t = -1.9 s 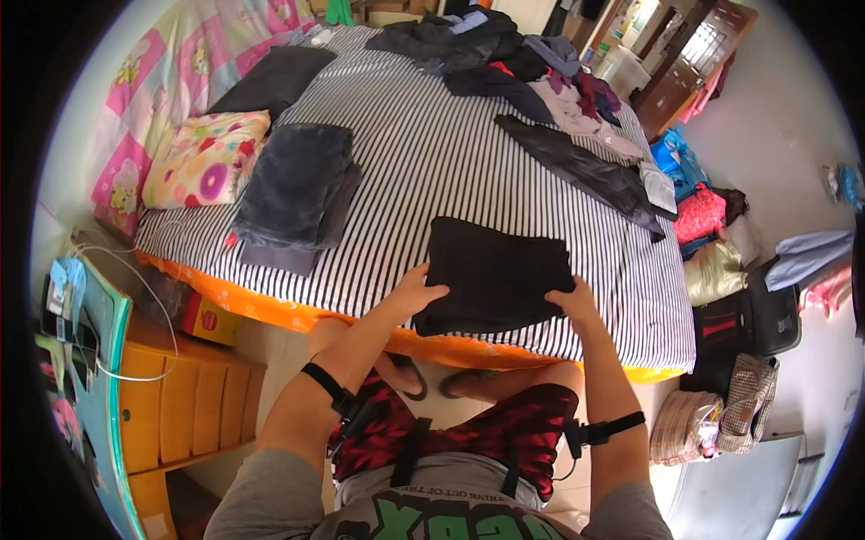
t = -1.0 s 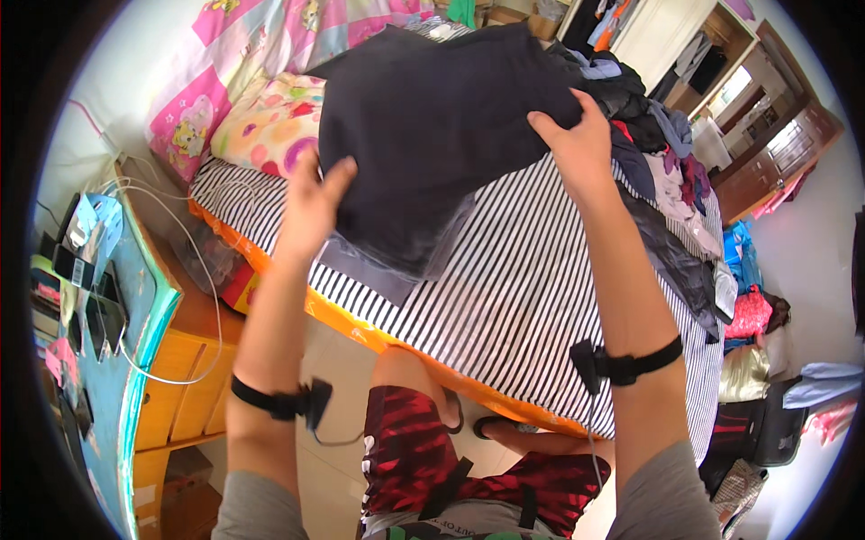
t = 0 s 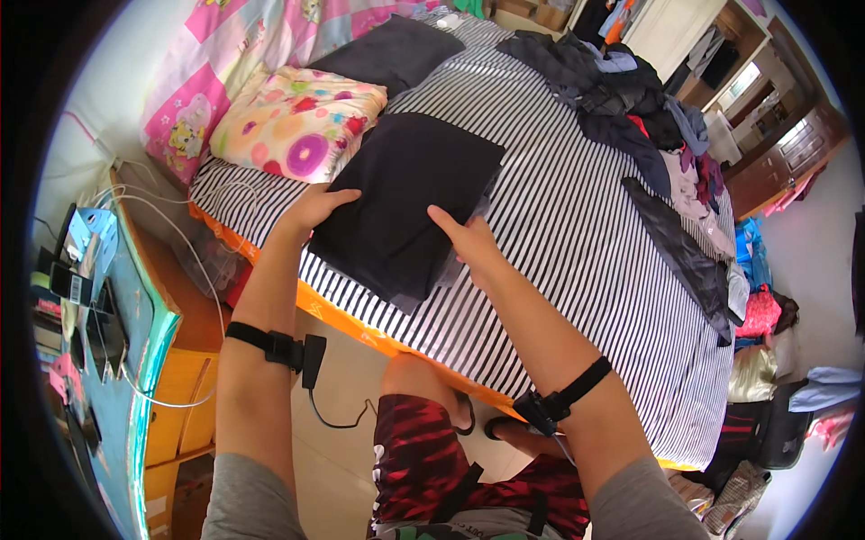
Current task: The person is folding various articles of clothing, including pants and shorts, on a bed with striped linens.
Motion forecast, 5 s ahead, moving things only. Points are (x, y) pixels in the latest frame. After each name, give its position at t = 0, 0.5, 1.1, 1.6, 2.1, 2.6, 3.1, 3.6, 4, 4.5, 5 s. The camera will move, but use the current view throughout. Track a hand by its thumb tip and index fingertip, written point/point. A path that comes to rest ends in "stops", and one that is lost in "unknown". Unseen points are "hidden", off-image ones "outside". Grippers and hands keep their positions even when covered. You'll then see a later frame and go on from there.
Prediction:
dark plaid sleeveless top: (680, 256) (680, 256) (680, 256) (680, 256) (680, 256) (680, 256) (657, 321) (618, 395) (620, 409) (646, 402) (592, 368)
left hand: (357, 194)/(351, 187) (358, 195)/(354, 175) (390, 201)/(375, 165) (471, 225)/(463, 190) (578, 352)/(587, 333) (570, 356)/(586, 336) (575, 351)/(589, 333) (532, 395)/(552, 375) (565, 370)/(567, 360) (648, 318)/(641, 301) (515, 356)/(530, 339)
right hand: (433, 212)/(448, 222) (432, 196)/(448, 184) (474, 242)/(478, 251) (584, 314)/(577, 316) (655, 320)/(653, 321) (677, 298)/(676, 299) (595, 368)/(593, 370) (541, 445)/(540, 441) (604, 439)/(611, 423) (696, 411)/(698, 411) (618, 413)/(623, 397)

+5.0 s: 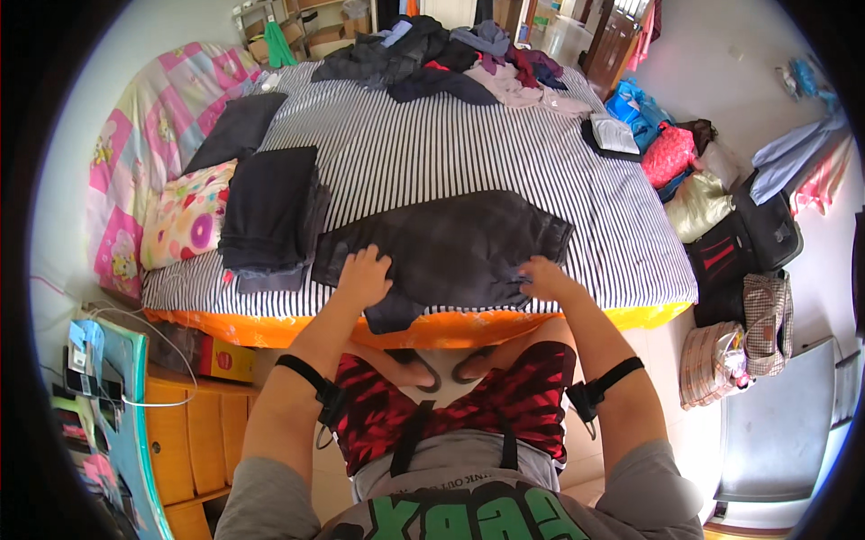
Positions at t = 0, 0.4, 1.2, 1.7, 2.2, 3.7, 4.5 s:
dark plaid sleeveless top: (446, 251) (443, 251) (464, 246) (453, 296) (436, 231) (411, 244) (500, 239)
left hand: (382, 279)/(385, 260) (375, 317)/(382, 298) (409, 253)/(403, 249) (466, 233)/(454, 220) (360, 195)/(355, 177) (323, 110)/(330, 117) (425, 234)/(421, 179)
right hand: (524, 284)/(521, 268) (508, 326)/(506, 286) (516, 295)/(518, 275) (476, 254)/(477, 220) (595, 184)/(588, 164) (522, 221)/(537, 115) (625, 34)/(581, 35)

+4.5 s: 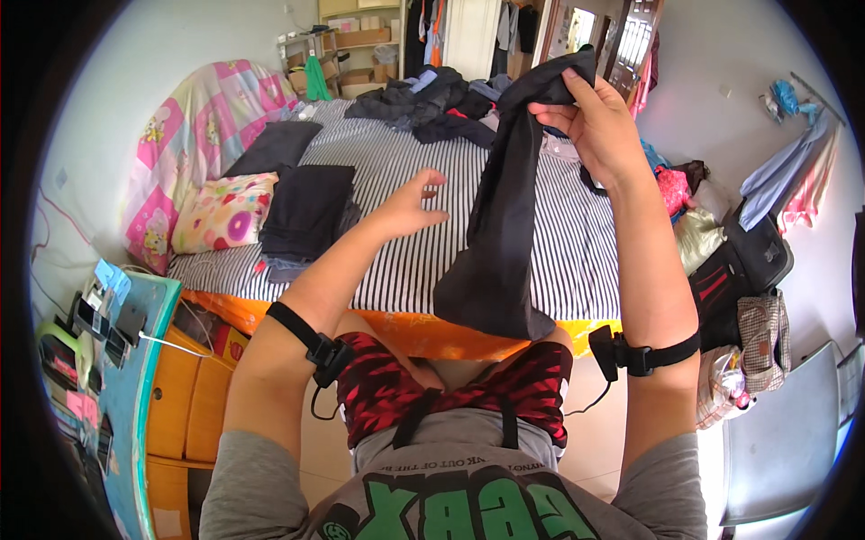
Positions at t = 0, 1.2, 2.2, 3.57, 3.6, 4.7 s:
dark plaid sleeveless top: (503, 216) (493, 237) (474, 178) (451, 175) (449, 177) (480, 232)
left hand: (447, 222)/(447, 184) (490, 170)/(485, 149) (370, 121)/(360, 111) (306, 109)/(302, 107) (306, 119)/(301, 118) (360, 277)/(366, 268)
right hand: (566, 74)/(544, 77) (502, 142)/(503, 124) (617, 109)/(610, 118) (605, 153)/(607, 161) (601, 155)/(602, 163) (590, 290)/(588, 275)

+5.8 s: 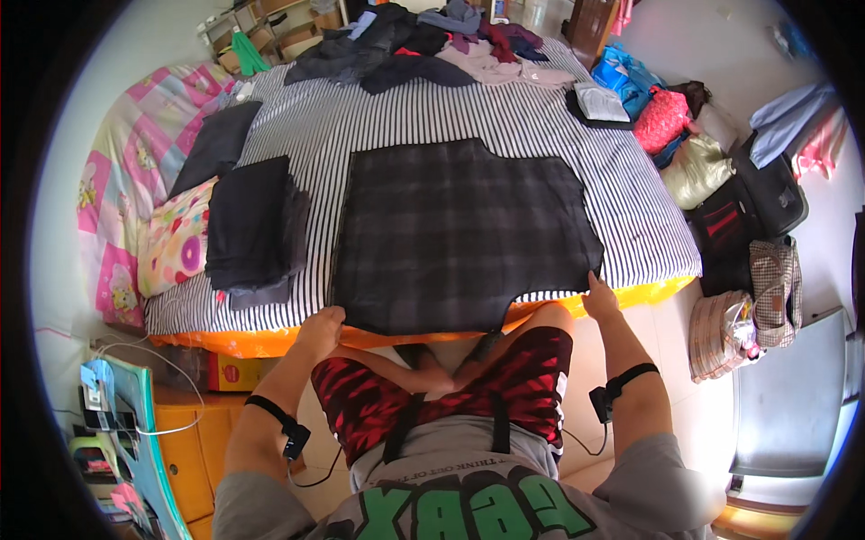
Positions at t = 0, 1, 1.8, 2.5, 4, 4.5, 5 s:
left hand: (339, 324)/(340, 317) (331, 281)/(325, 280) (371, 317)/(371, 280) (337, 300)/(325, 290) (327, 292)/(321, 288) (328, 302)/(318, 297) (344, 295)/(340, 276)
right hand: (586, 295)/(593, 271) (510, 281)/(520, 273) (514, 286)/(517, 274) (539, 289)/(540, 278) (600, 290)/(604, 290) (605, 279)/(606, 279) (588, 275)/(605, 256)

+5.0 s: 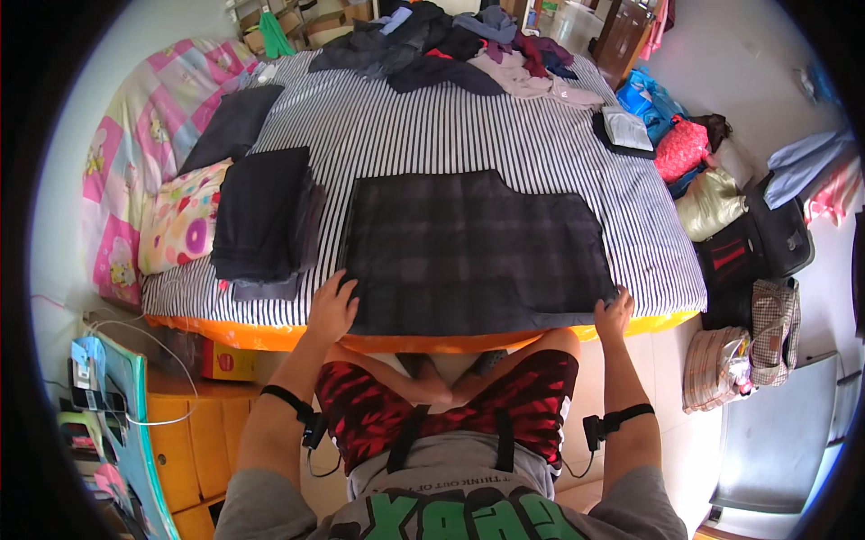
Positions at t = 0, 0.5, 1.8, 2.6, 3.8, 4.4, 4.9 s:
dark plaid sleeveless top: (473, 256) (460, 251) (449, 267) (463, 267) (468, 268) (465, 261) (461, 263)
left hand: (355, 300)/(353, 280) (403, 289)/(396, 262) (404, 290)/(395, 263) (403, 291)/(394, 264) (351, 231)/(362, 207) (403, 224)/(399, 203) (371, 221)/(370, 197)
right hand: (600, 302)/(618, 285) (518, 226)/(520, 213) (522, 237)/(510, 227) (559, 235)/(575, 223) (498, 224)/(504, 204) (474, 223)/(477, 198) (545, 215)/(541, 194)

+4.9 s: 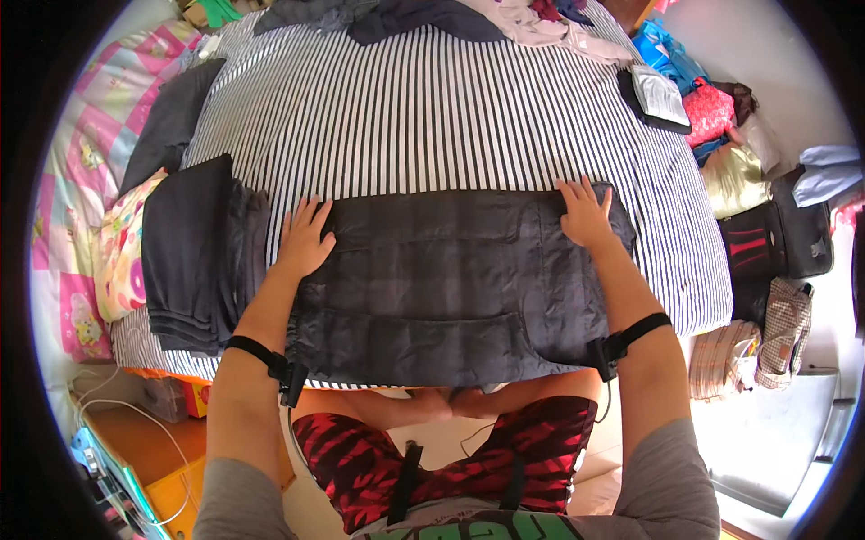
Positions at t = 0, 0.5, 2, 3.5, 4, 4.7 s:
dark plaid sleeveless top: (456, 286) (460, 296) (476, 326) (477, 305) (470, 294) (481, 305)
left hand: (332, 233)/(328, 199) (304, 238)/(299, 224) (343, 350)/(351, 322) (326, 344)/(328, 304) (286, 331)/(296, 296) (514, 357)/(528, 320)
right hand: (565, 214)/(561, 184) (611, 236)/(613, 225) (630, 326)/(628, 315) (629, 318)/(625, 309) (635, 319)/(635, 308) (639, 315)/(642, 305)

